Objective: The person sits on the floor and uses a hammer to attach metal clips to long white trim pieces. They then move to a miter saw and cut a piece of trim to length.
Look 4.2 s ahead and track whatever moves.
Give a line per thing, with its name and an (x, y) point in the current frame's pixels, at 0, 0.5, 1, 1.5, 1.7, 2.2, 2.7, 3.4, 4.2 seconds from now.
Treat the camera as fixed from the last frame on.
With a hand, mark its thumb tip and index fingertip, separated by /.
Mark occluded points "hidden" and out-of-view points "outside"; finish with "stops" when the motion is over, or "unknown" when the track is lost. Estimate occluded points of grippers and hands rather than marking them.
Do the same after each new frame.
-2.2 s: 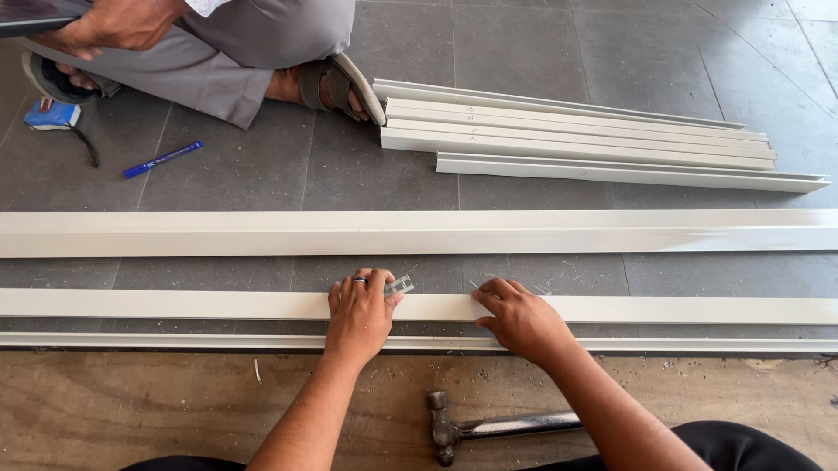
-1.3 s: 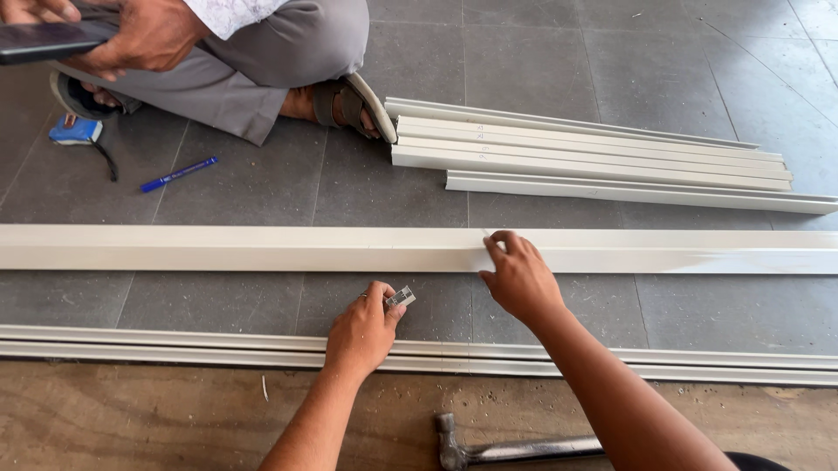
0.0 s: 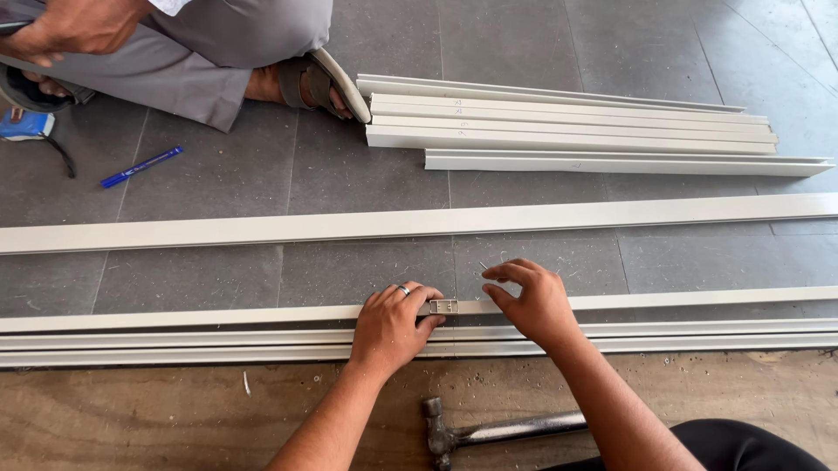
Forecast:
ball-peen hammer: (501, 430) (501, 430) (501, 430) (501, 430) (501, 430) (501, 430) (501, 430) (506, 406) (553, 325)
small nail: (486, 267) (485, 265) (480, 276) (449, 301) (447, 302) (444, 304) hidden hidden hidden
right hand: (488, 288)/(487, 275) (487, 286)/(487, 274) (489, 281)/(483, 273) (458, 302)/(455, 298) (457, 299)/(453, 297) (457, 306)/(452, 302) (453, 312)/(450, 304) (504, 426)/(493, 403) (498, 316)/(510, 295)

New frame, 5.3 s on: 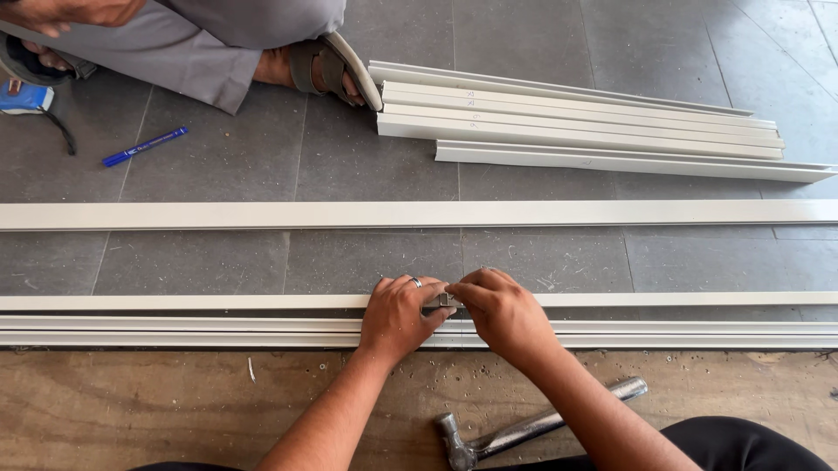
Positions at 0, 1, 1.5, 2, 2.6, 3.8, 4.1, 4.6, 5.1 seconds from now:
ball-peen hammer: (524, 430) (524, 430) (524, 430) (542, 336) (552, 370) (536, 411) stops
right hand: (460, 293)/(453, 287) (454, 297)/(446, 292) (498, 447)/(473, 421) (497, 328)/(511, 315) (492, 363)/(498, 340) (480, 314)/(480, 290) (482, 312)/(479, 284) (480, 304)/(475, 278) (463, 306)/(459, 285)

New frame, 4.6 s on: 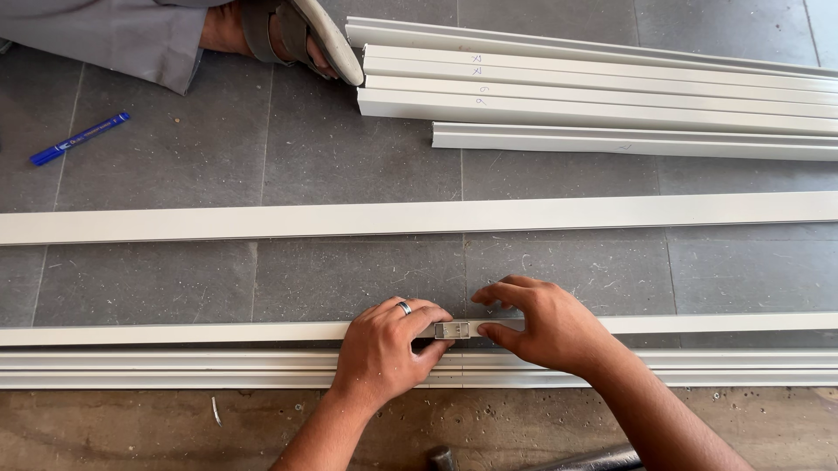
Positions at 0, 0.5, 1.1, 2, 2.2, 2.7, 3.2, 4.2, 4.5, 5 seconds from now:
ball-peen hammer: (563, 467) (563, 467) (563, 467) hidden hidden hidden hidden hidden hidden (527, 421)
small nail: hidden hidden (474, 295) (477, 289) (475, 288) (477, 289) (478, 293) (448, 330) hidden hidden
right hand: (483, 333)/(478, 298) (461, 344)/(458, 316) (483, 301)/(483, 293) (488, 297)/(486, 282) (489, 295)/(486, 282) (488, 298)/(488, 285) (489, 300)/(487, 288) (453, 334)/(450, 321) (503, 387)/(503, 373) (504, 423)/(502, 405)

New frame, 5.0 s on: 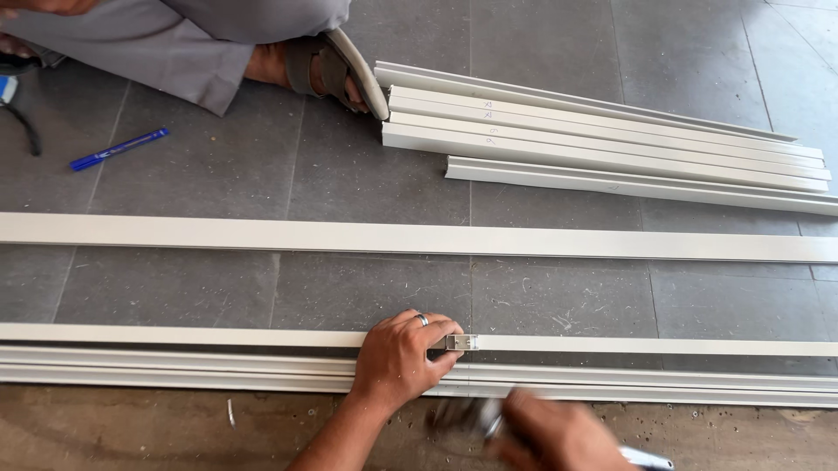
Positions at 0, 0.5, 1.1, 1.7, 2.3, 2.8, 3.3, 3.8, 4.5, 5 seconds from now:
ball-peen hammer: (530, 432) (556, 393) outside stops
small metal clip: (461, 343) (453, 346) (459, 346) (464, 343) (464, 344) (464, 345) (462, 346) (459, 342) (425, 310) (435, 316)
left hand: (451, 355)/(453, 334) (447, 355)/(452, 330) (451, 356)/(451, 334) (452, 354)/(452, 333) (454, 354)/(453, 333) (454, 355)/(454, 335) (453, 355)/(453, 336) (450, 351)/(452, 330) (422, 319)/(416, 301) (438, 330)/(433, 311)
right hand: (508, 435)/(507, 418) (500, 385)/(500, 342) (473, 438)/(469, 414) (516, 304)/(511, 292) (502, 313)/(496, 298) (503, 315)/(496, 299) (502, 314)/(494, 299) (514, 323)/(503, 315) (497, 342)/(499, 311) (498, 360)/(492, 327)

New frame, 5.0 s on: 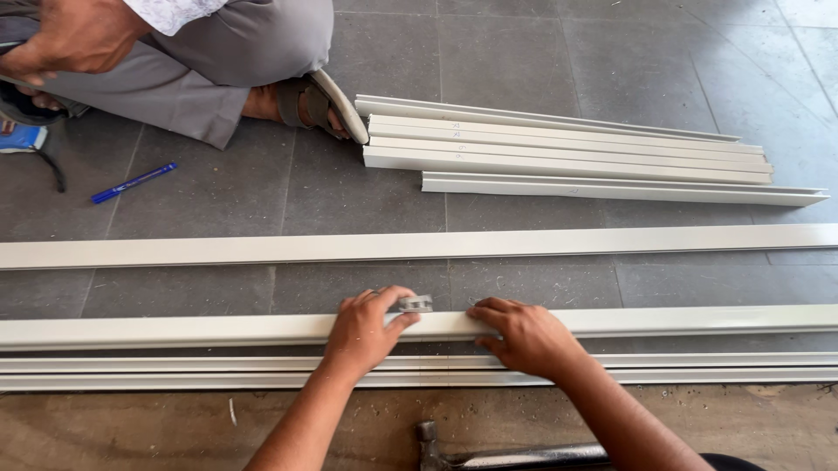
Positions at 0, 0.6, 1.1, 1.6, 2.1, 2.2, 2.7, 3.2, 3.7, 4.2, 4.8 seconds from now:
ball-peen hammer: (500, 458) (500, 458) (500, 458) (500, 458) (500, 458) (500, 458) (500, 458) (500, 458) (500, 458) (514, 374) (530, 334)
small metal clip: (415, 304) (437, 312) (439, 314) (438, 315) (437, 315) (437, 316) (437, 315) (432, 316) (433, 314) (436, 312) (429, 313)
small nail: hidden hidden hidden hidden (445, 303) (452, 286) (441, 308) hidden hidden hidden hidden
left hand: (419, 316)/(414, 299) (436, 331)/(429, 301) (433, 327)/(431, 309) (434, 328)/(431, 311) (435, 327)/(431, 309) stops
right hand: (475, 340)/(470, 312) (479, 321)/(472, 305) (479, 322)/(474, 308) (480, 321)/(471, 305) (461, 298)/(454, 295) (463, 294)/(455, 292) (448, 313)/(447, 306) (447, 319)/(438, 307) (470, 386)/(467, 376) (501, 381)/(496, 370) (479, 329)/(482, 298)

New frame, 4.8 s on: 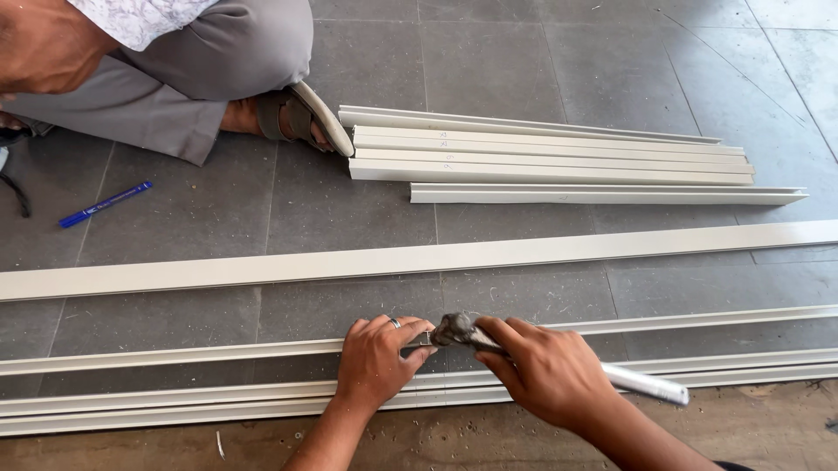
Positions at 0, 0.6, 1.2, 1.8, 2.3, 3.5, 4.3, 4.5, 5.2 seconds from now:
ball-peen hammer: (537, 360) outside outside outside (505, 461) outside outside stops
small metal clip: (429, 338) (434, 343) (433, 340) (432, 340) (436, 340) (426, 327) (416, 324) (407, 320) (410, 336)
long white trim piece: (424, 339) (424, 339) (424, 339) (424, 339) (424, 339) (424, 339) (424, 339) (424, 339) (436, 352)
left hand: (430, 353)/(426, 330) (434, 355)/(431, 336) (432, 355)/(427, 334) (431, 355)/(427, 333) (435, 354)/(429, 334) (428, 339)/(423, 322) (423, 328)/(408, 318) (412, 329)/(396, 320) (414, 347)/(399, 330)
right hand: (483, 356)/(485, 322) (464, 413)/(457, 402) (444, 330)/(446, 329) (442, 337)/(442, 327) (487, 469)/(498, 460) outside (498, 325)/(489, 325) (501, 322)/(489, 316) (489, 365)/(474, 332)

